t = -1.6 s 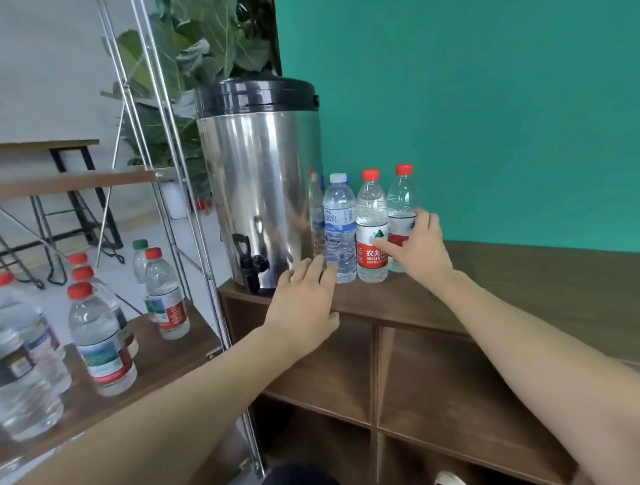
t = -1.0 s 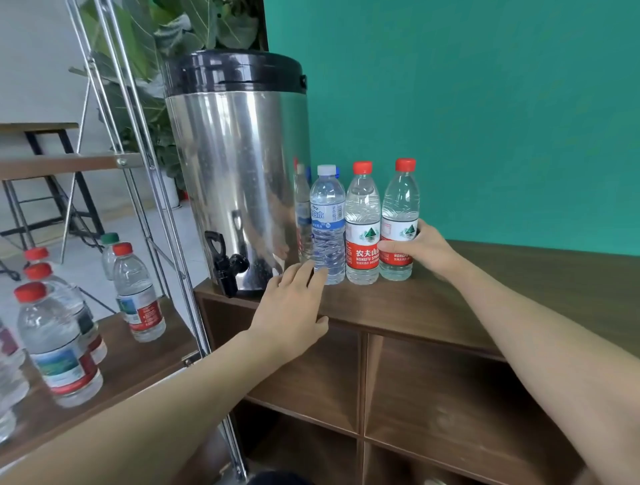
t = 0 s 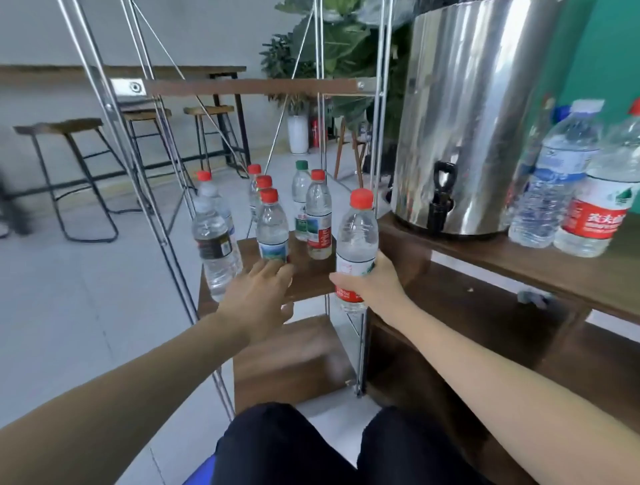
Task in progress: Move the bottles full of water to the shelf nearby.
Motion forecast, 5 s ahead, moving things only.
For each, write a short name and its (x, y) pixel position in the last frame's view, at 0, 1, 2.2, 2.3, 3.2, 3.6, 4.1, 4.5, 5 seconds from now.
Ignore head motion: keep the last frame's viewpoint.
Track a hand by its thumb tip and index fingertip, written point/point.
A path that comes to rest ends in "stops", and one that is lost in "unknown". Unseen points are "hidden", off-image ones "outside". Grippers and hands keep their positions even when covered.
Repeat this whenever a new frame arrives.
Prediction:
red-capped water bottle with red and white label: (355, 250) (326, 232) stops
red-capped water bottle with red and white label: (606, 185) (606, 185) (607, 182) (608, 182) (578, 191) (559, 197) (544, 181) outside outside
tea bottle with orange and white label: hidden hidden hidden hidden (630, 178) (603, 182) outside (490, 15) outside
left hand: (294, 302)/(295, 265) (310, 309)/(309, 278) (554, 261)/(551, 202) (551, 261)/(546, 203) (615, 224)/(560, 191) (587, 222)/(556, 189) (576, 206)/(544, 177) (393, 27)/outside outside
right hand: (330, 280)/(346, 252) (332, 286)/(346, 258) (566, 233)/(609, 206) (565, 232)/(610, 205) (611, 237)/(628, 218) (569, 204)/(592, 183) (605, 204)/(636, 186) (435, 47)/(464, 17) (252, 9)/outside

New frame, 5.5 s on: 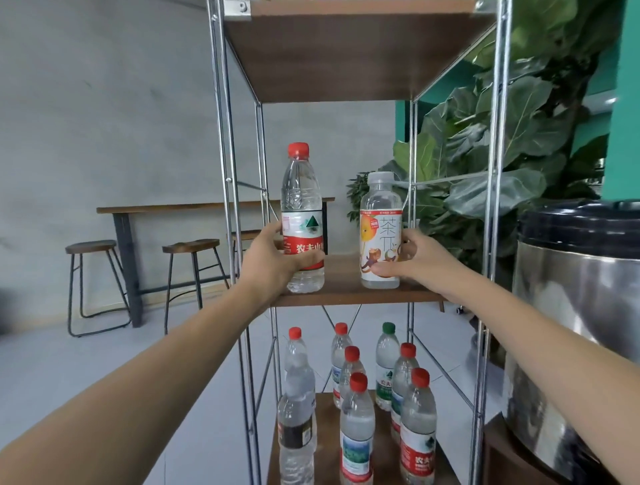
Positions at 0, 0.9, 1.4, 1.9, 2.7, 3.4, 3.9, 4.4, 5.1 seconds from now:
red-capped water bottle with red and white label: (302, 218) (313, 215) (314, 228) stops
tea bottle with orange and white label: (381, 231) (367, 224) stops
white-capped water bottle with blue label: outside outside outside outside outside outside outside outside (318, 216)
blue sports drink bottle with blue cap: outside outside outside outside outside outside outside outside (381, 223)
left hand: (323, 256)/(300, 225) (327, 249)/(310, 233) (405, 343)/(375, 293) outside outside outside outside (546, 362)/(518, 322) (336, 231)/(314, 213)
right hand: (372, 272)/(379, 238) (366, 259)/(377, 242) (427, 343)/(422, 299) outside outside outside outside outside (358, 232)/(373, 217)

